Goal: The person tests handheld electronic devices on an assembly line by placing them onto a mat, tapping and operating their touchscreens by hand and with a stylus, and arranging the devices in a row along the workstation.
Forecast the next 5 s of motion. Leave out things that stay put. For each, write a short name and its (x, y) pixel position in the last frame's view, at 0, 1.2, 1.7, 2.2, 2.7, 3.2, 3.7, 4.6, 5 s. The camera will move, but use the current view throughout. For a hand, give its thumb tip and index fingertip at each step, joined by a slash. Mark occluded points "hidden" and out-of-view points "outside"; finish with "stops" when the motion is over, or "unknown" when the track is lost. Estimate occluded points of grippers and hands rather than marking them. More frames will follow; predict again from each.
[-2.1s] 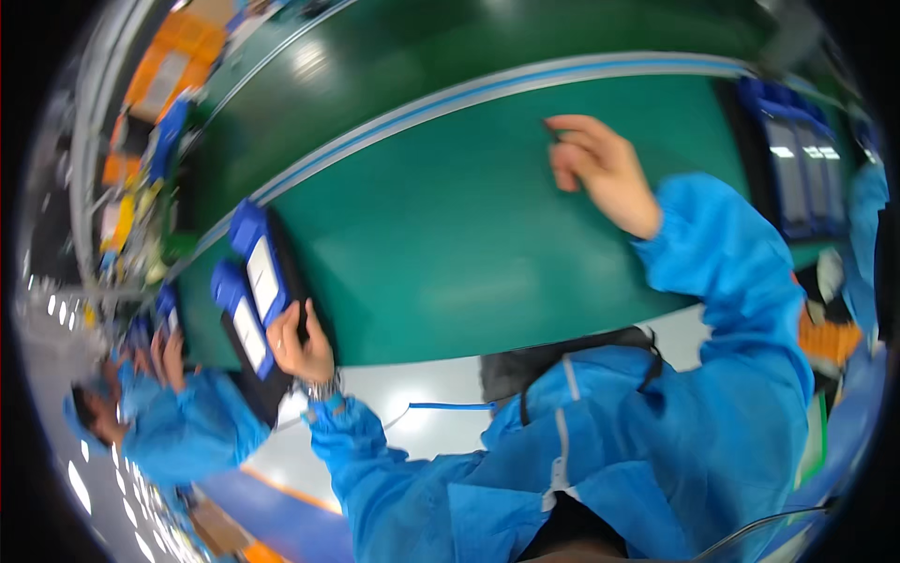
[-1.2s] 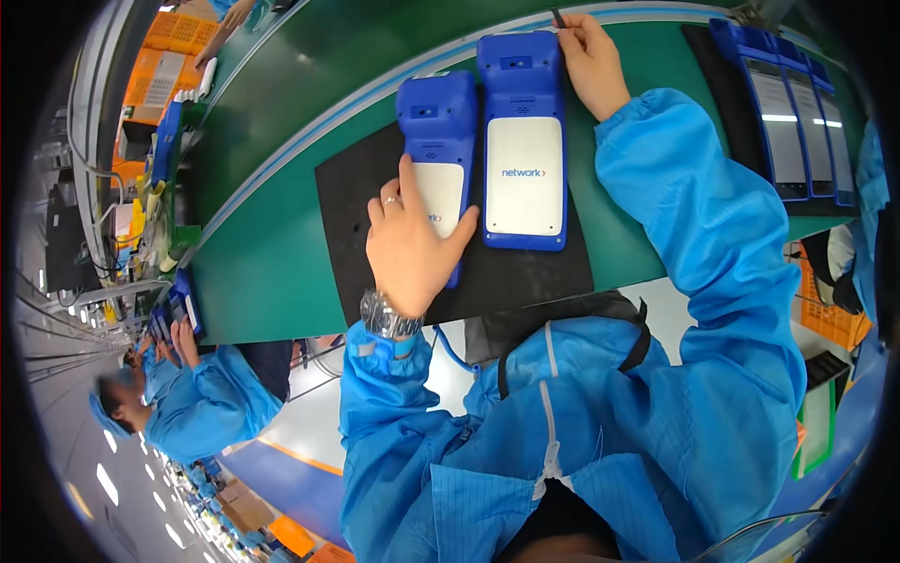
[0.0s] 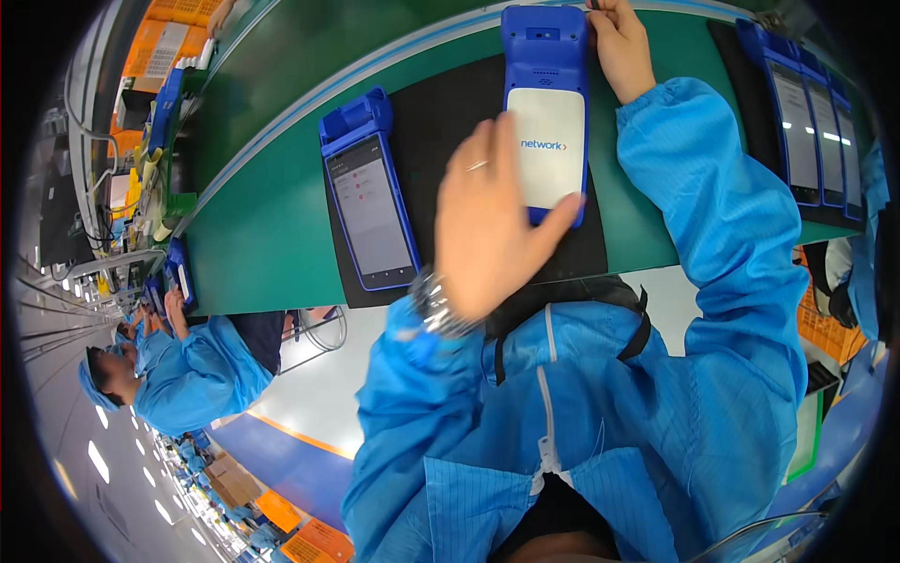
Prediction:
blue handheld payment terminal: (367, 194) (367, 194) (367, 194) (366, 199) (363, 197) (357, 178) (357, 178) (369, 195) (363, 199)
blue handheld payment terminal: (546, 115) (488, 141) (488, 141) (488, 141) (488, 141) (488, 141) (488, 141) (485, 146) (467, 167)
black foam mat: (453, 162) (453, 162) (453, 162) (453, 162) (453, 162) (453, 162) (453, 162) (445, 193) (423, 198)
black stylus: (595, 4) hidden hidden hidden hidden hidden hidden (533, 39) (514, 63)
left hand: (562, 200)/(512, 117) (492, 182)/(443, 118) (397, 269)/(361, 226) (355, 282)/(327, 243) (352, 268)/(338, 230) (404, 233)/(382, 189) (486, 206)/(453, 142) (319, 215)/(326, 179) (325, 215)/(323, 181)
right hand: (595, 13)/(592, 10) (596, 14)/(590, 12) (593, 13)/(589, 16) (590, 16)/(585, 17) (588, 13)/(583, 17) (583, 13)/(579, 15) (581, 14)/(576, 14) (532, 49)/(510, 32) (517, 64)/(497, 63)

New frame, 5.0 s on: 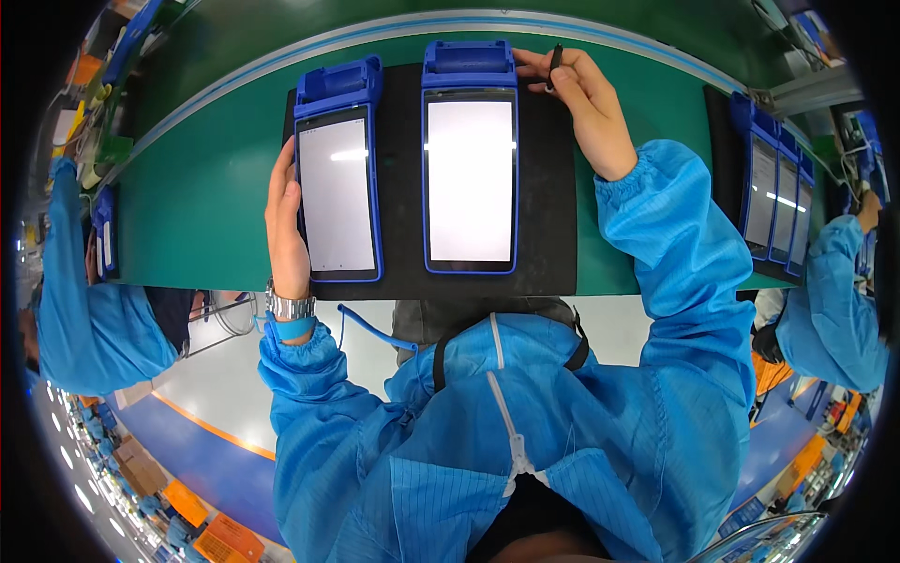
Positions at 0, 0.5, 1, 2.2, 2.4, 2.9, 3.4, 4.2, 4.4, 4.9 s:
blue handheld payment terminal: (337, 172) (363, 145) (577, 101) (578, 115) (584, 106) stops
blue handheld payment terminal: (470, 158) (471, 147) (668, 122) (670, 135) (677, 127) stops
black foam mat: (427, 183) (449, 173) (592, 125) (600, 135) (608, 131) stops
black stylus: (554, 65) (631, 29) (863, 284) (418, 211) (421, 206) (441, 199) (436, 230) (444, 232) (454, 225) (446, 209)
blue handheld payment terminal: hidden hidden hidden hidden hidden hidden (176, 198) (155, 177) (160, 171) (145, 167)
blue handheld payment terminal: hidden hidden hidden hidden hidden hidden (140, 213) (140, 213) (140, 213) (124, 189)
black foam mat: hidden hidden hidden hidden hidden hidden (157, 207) (157, 207) (157, 207) (146, 188)
left hand: (290, 183)/(289, 142) (283, 171)/(298, 124) (546, 89)/(536, 60) (396, 65)/(446, 60) (397, 78)/(444, 69) (419, 83)/(451, 77) (413, 81)/(457, 79) (172, 188)/(165, 173) (170, 189)/(157, 181) (166, 179)/(166, 159)
right hand: (559, 66)/(535, 58) (637, 30)/(615, 19) (858, 294)/(868, 271) (412, 220)/(408, 207) (418, 211)/(417, 205) (435, 205)/(439, 203) (423, 231)/(417, 222) (430, 235)/(422, 225) (439, 230)/(434, 218) (430, 207)/(430, 191)

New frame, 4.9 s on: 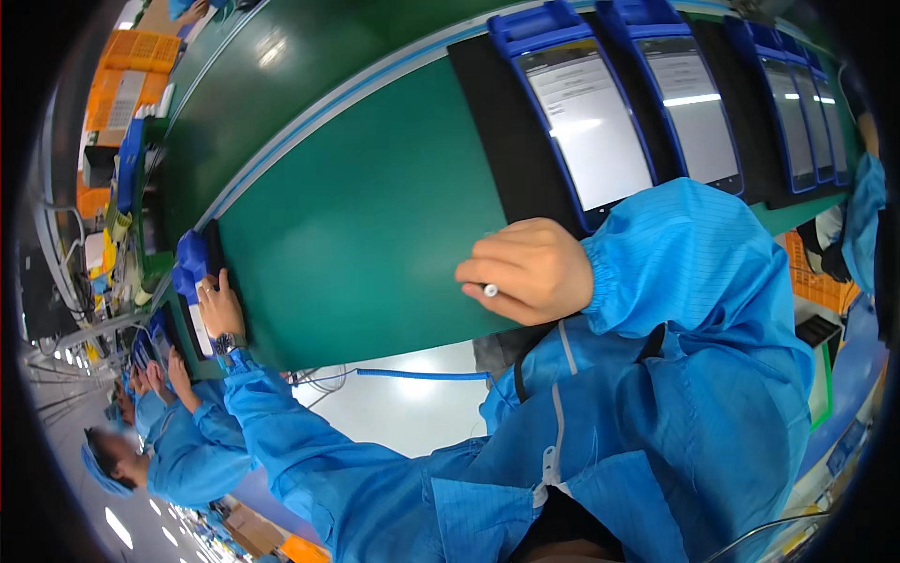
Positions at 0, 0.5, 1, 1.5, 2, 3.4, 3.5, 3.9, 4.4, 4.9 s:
blue handheld payment terminal: (581, 113) (581, 113) (581, 113) (603, 105) (685, 137) (672, 126) stops
blue handheld payment terminal: (679, 96) (679, 96) (679, 96) (679, 96) (740, 114) (728, 105) stops
black stylus: (485, 287) (496, 335) (623, 316) (798, 142) (818, 180) (818, 172) (816, 168) (815, 171) (817, 184) (820, 185)
blue handheld payment terminal: (201, 281) (218, 264) (326, 179) (329, 210) (329, 210) (452, 123) (509, 115) (566, 123) (568, 131) (568, 131)
blue handheld payment terminal: (187, 303) (201, 288) (275, 240) (280, 267) (280, 267) (280, 267) (280, 267) (280, 267) (280, 267) (265, 267)
black foam mat: (208, 298) (236, 289) (333, 219) (315, 231) stops
left hand: (225, 288)/(219, 271) (250, 283)/(250, 266) (420, 198)/(434, 183) (586, 68)/(599, 63) (678, 133)/(675, 140) (449, 145)/(430, 139) (512, 137)/(474, 133) (627, 157)/(546, 92) (469, 177)/(446, 137) (289, 259)/(230, 250)
right hand: (471, 289)/(466, 275) (497, 323)/(492, 313) (614, 333)/(618, 319) (797, 139)/(785, 116) (820, 176)/(809, 143) (818, 167)/(808, 139) (815, 162)/(804, 135) (814, 167)/(804, 139) (816, 179)/(806, 149) (820, 180)/(811, 151)

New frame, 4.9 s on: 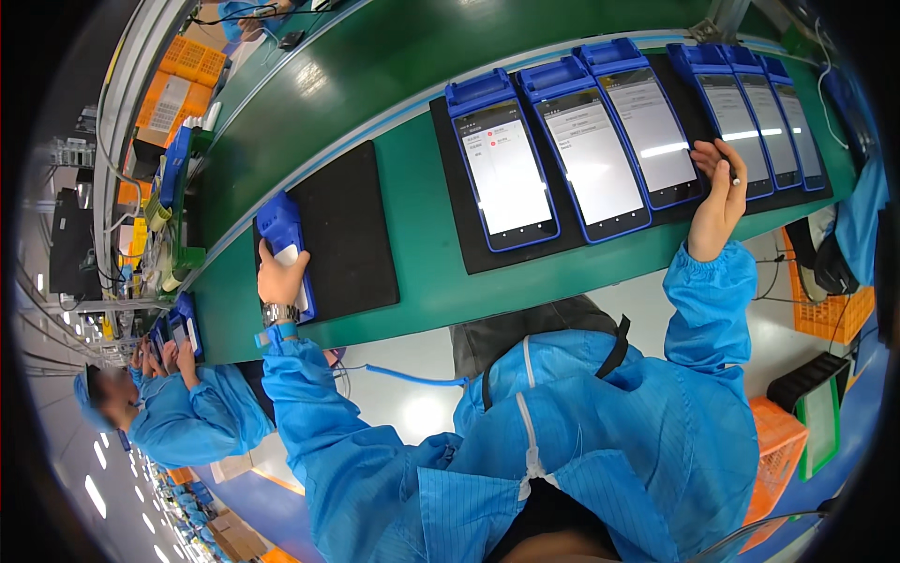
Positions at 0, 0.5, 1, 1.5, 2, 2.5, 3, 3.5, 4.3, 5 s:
black stylus: (730, 167) (728, 164) (728, 160) (719, 158) (712, 164) (716, 163) (741, 158) (721, 168) (720, 194) (722, 183)
blue handheld payment terminal: (285, 253) (393, 204) (450, 172) (445, 161) (449, 162) (452, 166) (477, 158) (470, 164) (437, 188) (449, 174)
left hand: (305, 252)/(261, 240) (352, 188)/(401, 164) (400, 146)/(439, 139) (399, 133)/(445, 135) (407, 138)/(440, 136) (468, 177)/(421, 138) (426, 143)/(430, 124) (419, 160)/(421, 139) (432, 239)/(413, 177) (416, 164)/(418, 141)
right hand: (726, 162)/(716, 139) (724, 159)/(713, 137) (724, 154)/(713, 133) (713, 151)/(706, 133) (709, 158)/(703, 137) (718, 164)/(710, 140) (741, 158)/(732, 137) (716, 166)/(713, 150) (721, 192)/(710, 168) (725, 186)/(717, 165)

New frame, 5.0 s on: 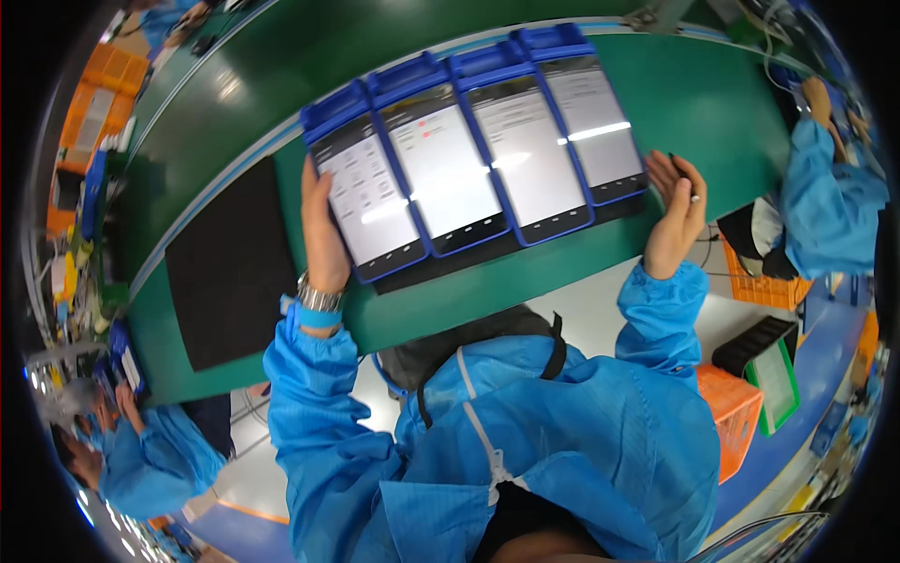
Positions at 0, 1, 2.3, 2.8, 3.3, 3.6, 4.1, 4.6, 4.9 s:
blue handheld payment terminal: (522, 145) (684, 98) (676, 115) (712, 108) stops
blue handheld payment terminal: (585, 115) (712, 104) (709, 108) (733, 105) (743, 111) stops
black foam mat: (509, 162) (660, 124) (656, 137) (687, 127) stops
black stylus: (683, 177) (705, 119) (765, 180) (770, 227) (734, 276) (649, 256) (513, 124) (488, 78) (577, 79)
blue handheld payment terminal: (437, 158) (627, 97) (618, 107) (668, 97) (684, 101) stops
blue handheld payment terminal: (364, 184) (581, 102) (572, 106) (628, 93) (640, 96) stops
black foam mat: (229, 267) (229, 267) (229, 267) (229, 267) (229, 267) (249, 282) (329, 208) (403, 189) (458, 173)
left hand: (323, 173)/(326, 143) (567, 73)/(532, 51) (563, 74)/(532, 49) (636, 65)/(585, 40) (369, 89)/(345, 48) (188, 294)/(163, 298) (193, 248)/(190, 233) (248, 203)/(246, 184) (318, 171)/(312, 140)
right hand: (688, 181)/(677, 157) (696, 119)/(693, 105) (769, 190)/(761, 161) (774, 242)/(770, 214) (732, 280)/(739, 248) (641, 269)/(637, 220) (512, 152)/(499, 112) (479, 143)/(487, 75) (559, 128)/(573, 62)

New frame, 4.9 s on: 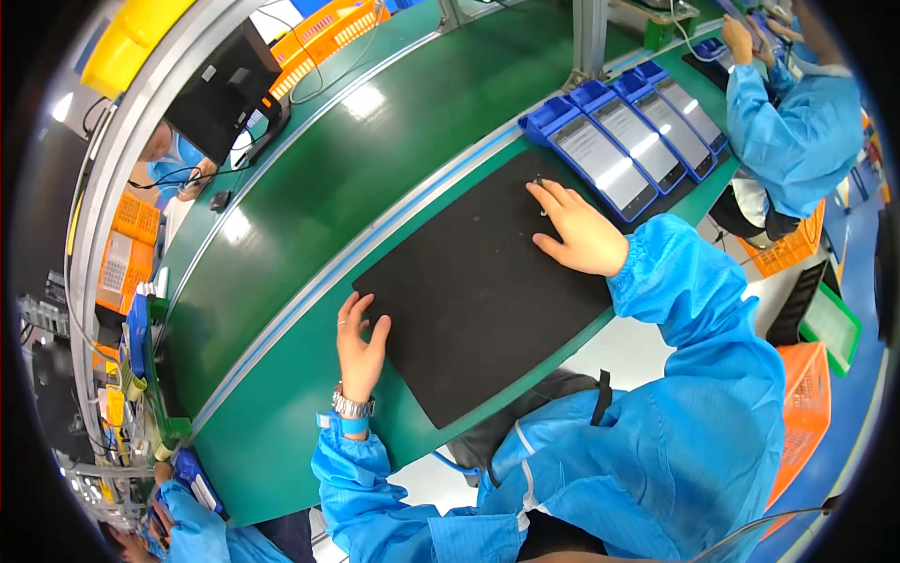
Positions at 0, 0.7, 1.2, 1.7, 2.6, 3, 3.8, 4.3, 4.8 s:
black stylus: (541, 197) hidden hidden hidden (386, 316) (390, 301) (380, 304) (376, 302) (377, 323)
left hand: (384, 320)/(371, 297) (387, 367)/(370, 341) (373, 357)/(374, 343) (369, 345)/(367, 333) (379, 325)/(377, 312) (379, 318)/(381, 306) (391, 327)/(366, 294) (400, 325)/(360, 284) (386, 334)/(368, 320)
right hand: (542, 239)/(534, 185) (397, 371)/(378, 374) (389, 361)/(369, 353) (383, 348)/(375, 342) (385, 324)/(377, 314) (386, 313)/(378, 297) (383, 316)/(387, 312) (377, 317)/(401, 316) (383, 322)/(391, 324)

